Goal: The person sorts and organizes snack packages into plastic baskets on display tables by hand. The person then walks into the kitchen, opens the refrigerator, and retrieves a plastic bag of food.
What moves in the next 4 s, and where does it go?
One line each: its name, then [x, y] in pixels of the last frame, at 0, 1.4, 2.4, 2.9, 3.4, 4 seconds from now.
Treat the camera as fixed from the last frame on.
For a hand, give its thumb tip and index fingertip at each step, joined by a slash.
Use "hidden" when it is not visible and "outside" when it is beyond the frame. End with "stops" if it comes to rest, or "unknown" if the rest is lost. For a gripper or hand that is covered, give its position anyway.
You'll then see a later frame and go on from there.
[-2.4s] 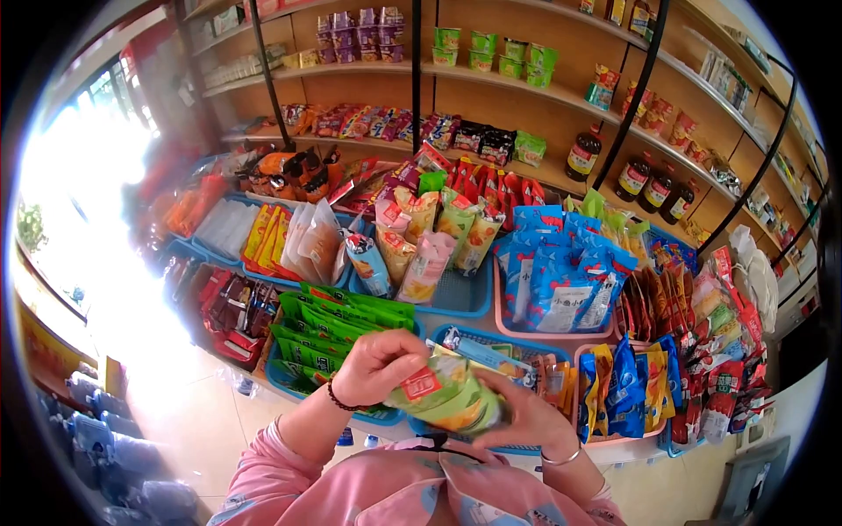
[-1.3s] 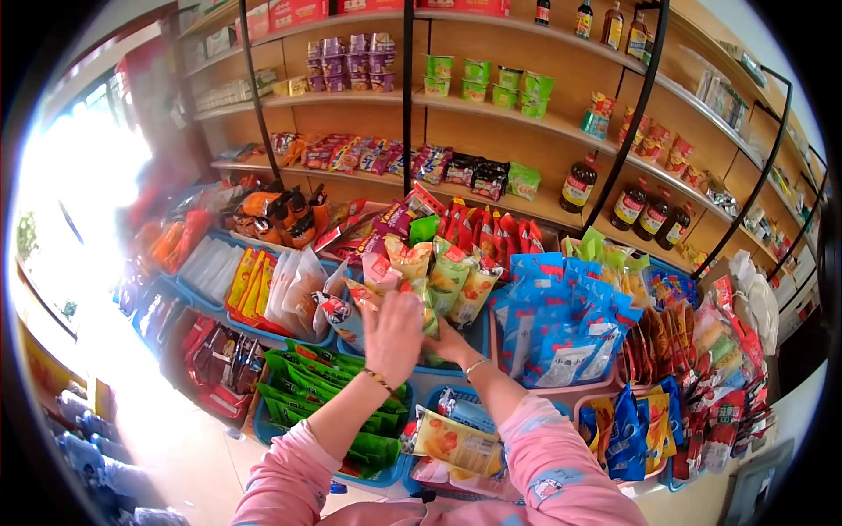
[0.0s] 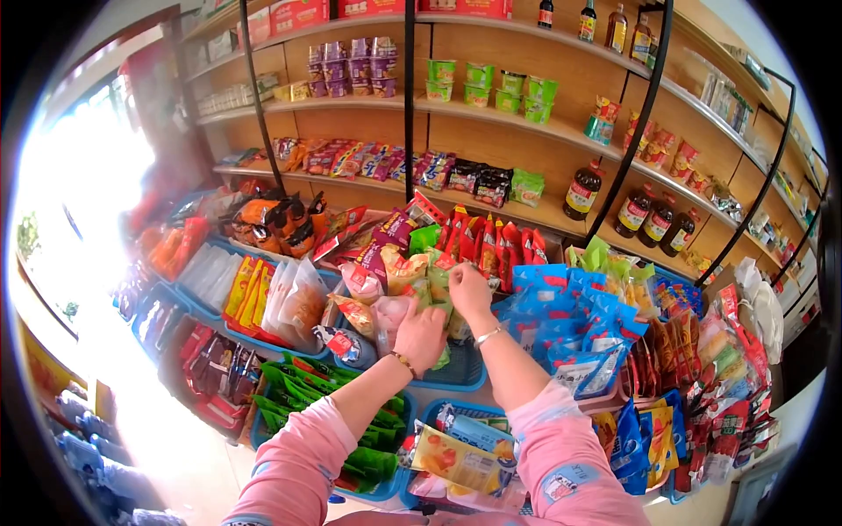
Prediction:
green snack pouch: [435, 335] [442, 345] [442, 345] [442, 345] [447, 331] [428, 314]
pale yellow-green snack pouch: [460, 316] [467, 319] [448, 293] [486, 312] stops
pale pink snack pouch: [391, 323] [410, 343] [410, 343] [396, 324] stops
light blue yam chip pouch: [476, 433] [476, 433] [476, 433] [476, 433] [483, 428] [469, 327]
left hand: [440, 337]/[443, 324] [441, 298]/[460, 271] [435, 277]/[436, 264] [411, 336]/[414, 326] [438, 358]/[442, 346] [429, 363]/[433, 355]
right hand: [454, 275]/[459, 274] [483, 318]/[489, 319] [437, 293]/[452, 280] [497, 419]/[500, 404] [511, 463]/[510, 425] [459, 365]/[484, 334]

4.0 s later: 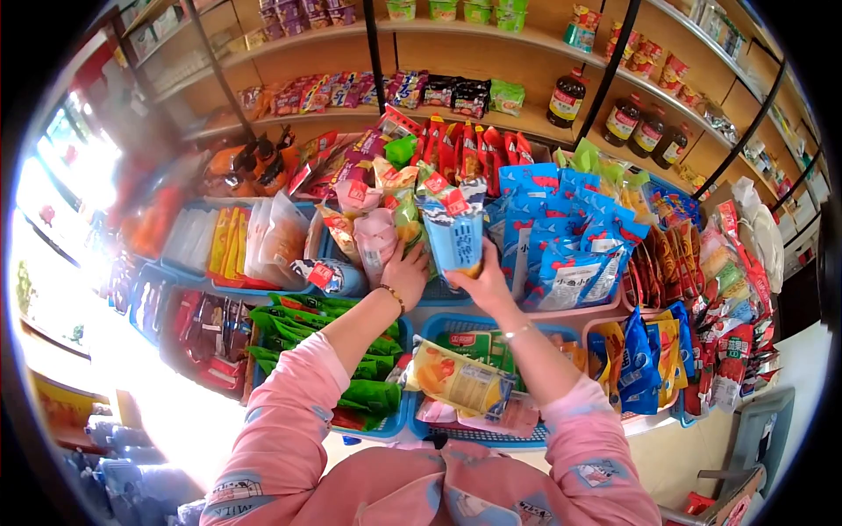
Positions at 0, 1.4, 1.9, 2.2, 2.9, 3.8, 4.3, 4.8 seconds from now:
yellow yam chip pouch: [459, 380] [440, 358] [437, 254] [412, 259] stops
pink yam chip pouch: [487, 416] [487, 416] [487, 416] [487, 416] [467, 390] [457, 316] [458, 250] [448, 257]
left hand: [421, 280]/[424, 270] [424, 270]/[416, 262] [382, 232]/[400, 234] [402, 274]/[397, 240] [395, 273]/[379, 260] [451, 323]/[436, 281] [425, 301]/[421, 273] [430, 326]/[424, 306]
right hand: [451, 277]/[474, 241] [456, 378]/[448, 327] [414, 275]/[442, 240] [403, 282]/[439, 249] [487, 416]/[490, 372] [456, 332]/[469, 292] [451, 274]/[465, 241] [444, 281]/[456, 253]

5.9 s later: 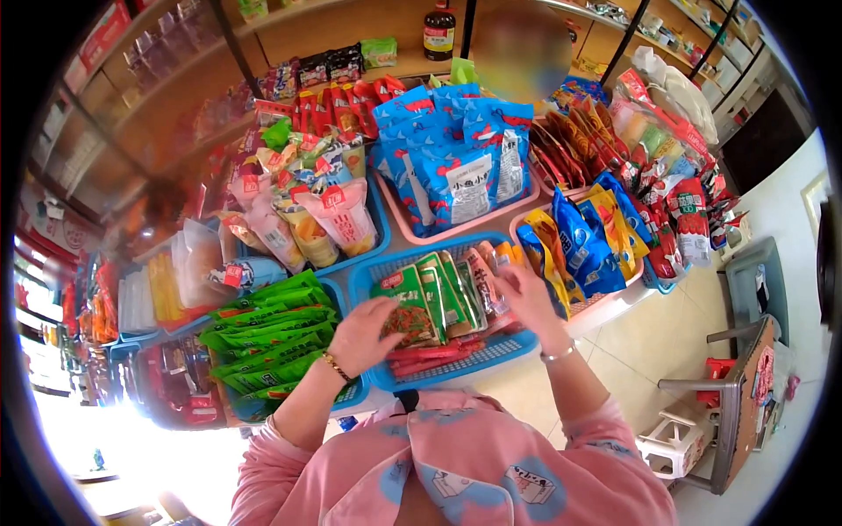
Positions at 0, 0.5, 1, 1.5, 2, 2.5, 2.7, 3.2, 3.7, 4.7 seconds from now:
red and white tomato snack packet: [691, 221] [691, 221] [691, 221] [691, 221] [691, 221] [690, 223] [693, 220] [720, 201] [721, 201] [700, 203]
left hand: [395, 333]/[392, 303] [421, 367]/[418, 350] [432, 341]/[411, 306] [627, 340]/[637, 321] [682, 315]/[688, 299] [702, 275]/[702, 267] [697, 259]/[697, 252] [696, 255]/[693, 241] [702, 249]/[694, 234] [701, 213]/[701, 190]
right hand: [492, 282]/[498, 272] [497, 329]/[509, 308] [501, 297]/[506, 296] [628, 375]/[624, 370] [692, 341]/[689, 337] [703, 239]/[698, 235] [707, 232]/[704, 230] [729, 220]/[727, 220] [732, 218]/[730, 216] [703, 259]/[696, 258]

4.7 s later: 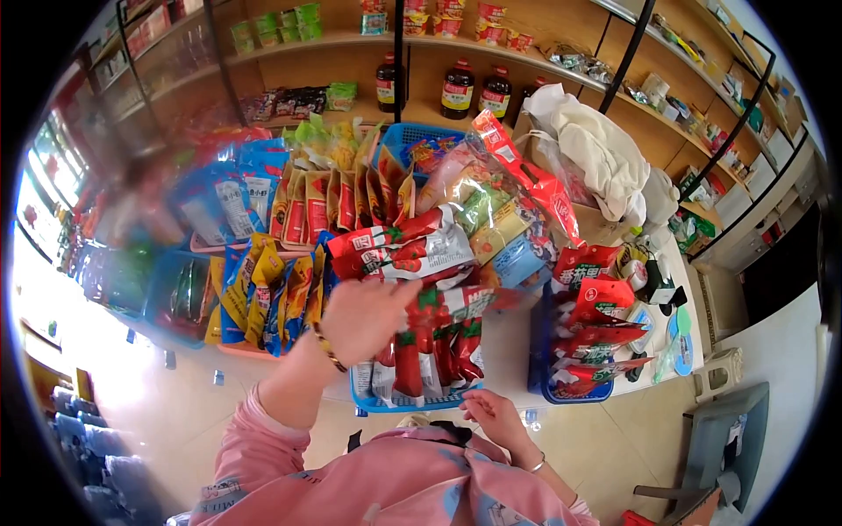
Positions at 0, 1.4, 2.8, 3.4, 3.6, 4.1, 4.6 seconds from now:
red and white tomato snack packet: [447, 306] [432, 254] hidden hidden hidden hidden hidden
green fly swatter: [675, 341] [675, 341] [683, 337] [686, 328] [689, 318] [701, 315] [665, 338]
round blue hand fan: [681, 350] [681, 350] [681, 350] [683, 338] [686, 322] [700, 327] [667, 347]
left hand: [398, 315]/[407, 276] [409, 246]/[418, 215] [657, 363]/[662, 350] [667, 374]/[666, 365] [672, 366]/[671, 357] [693, 358]/[688, 351] [654, 375]/[652, 367]
right hand: [469, 404]/[464, 397] [497, 437]/[493, 436] [677, 459]/[673, 459] [706, 419]/[702, 419] [708, 417]/[705, 418] [703, 417]/[700, 418] [701, 405]/[698, 406]

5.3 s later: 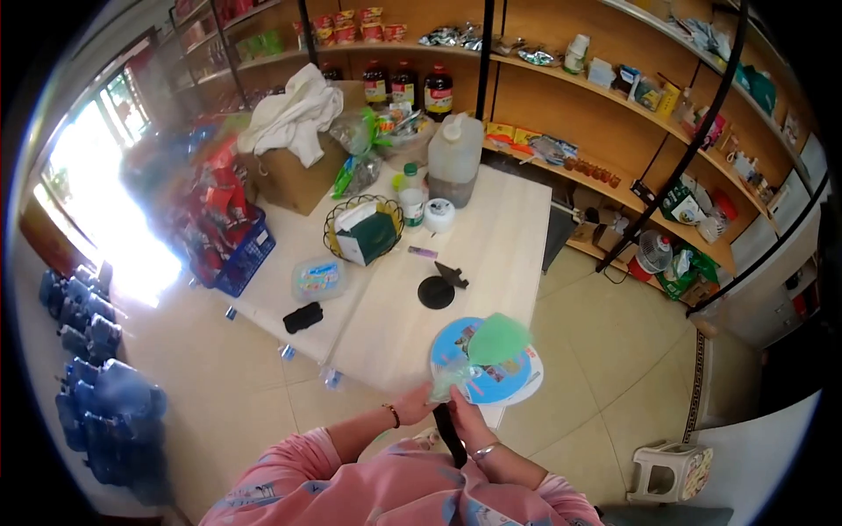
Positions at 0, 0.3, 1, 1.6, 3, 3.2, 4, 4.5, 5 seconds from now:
green fly swatter: [482, 354] [462, 332] [445, 314] stops
round blue hand fan: [480, 360] [470, 336] [454, 312] stops
round white hand fan: [522, 375] [511, 350] [494, 325] stops
small black case: [303, 317] [303, 317] [309, 317] [373, 335] [392, 337] stops
left hand: [437, 405]/[434, 388] [414, 392]/[410, 375] [313, 334]/[299, 306] [375, 348]/[365, 330] [451, 338]/[427, 331] [453, 336]/[432, 331] [517, 339]/[503, 345] [524, 335]/[512, 342] [519, 327]/[508, 333]
right hand: [449, 390]/[436, 395] [446, 366]/[441, 372] [434, 370]/[437, 386] [477, 414]/[473, 422] [595, 299]/[592, 304] [571, 228]/[568, 233] [406, 118]/[389, 97] [398, 146]/[401, 150] [406, 133]/[402, 133]

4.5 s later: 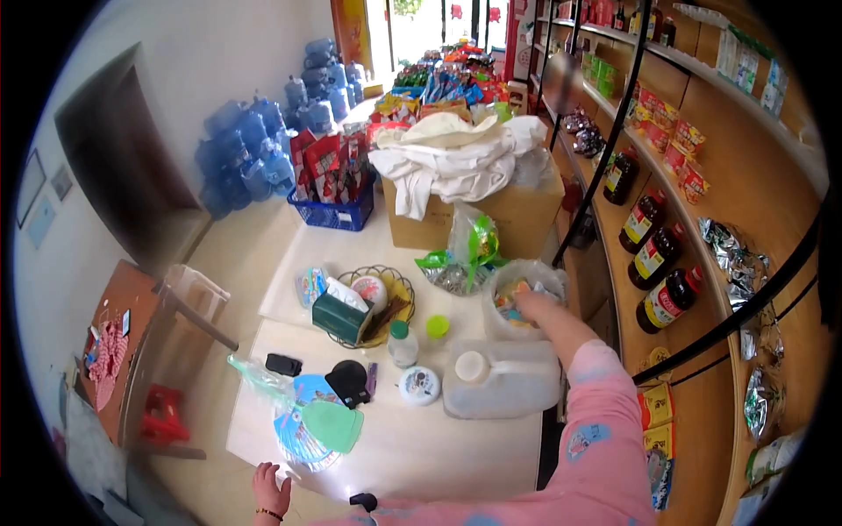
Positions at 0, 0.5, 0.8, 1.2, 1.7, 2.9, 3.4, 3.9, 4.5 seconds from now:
left hand: [289, 482]/[276, 468] [294, 478]/[289, 467] [297, 489]/[289, 480] [300, 489]/[296, 483] [294, 490]/[290, 482] [130, 339]/[124, 333] [133, 331]/[123, 329] [131, 327]/[124, 323] [114, 338]/[108, 332]
right hand: [515, 299]/[521, 305] [527, 299]/[526, 295] [521, 298]/[521, 293] [518, 302]/[515, 290] [438, 390]/[446, 396] [247, 443]/[255, 447] [186, 374]/[191, 377] [132, 326]/[136, 328] [126, 325]/[129, 325]

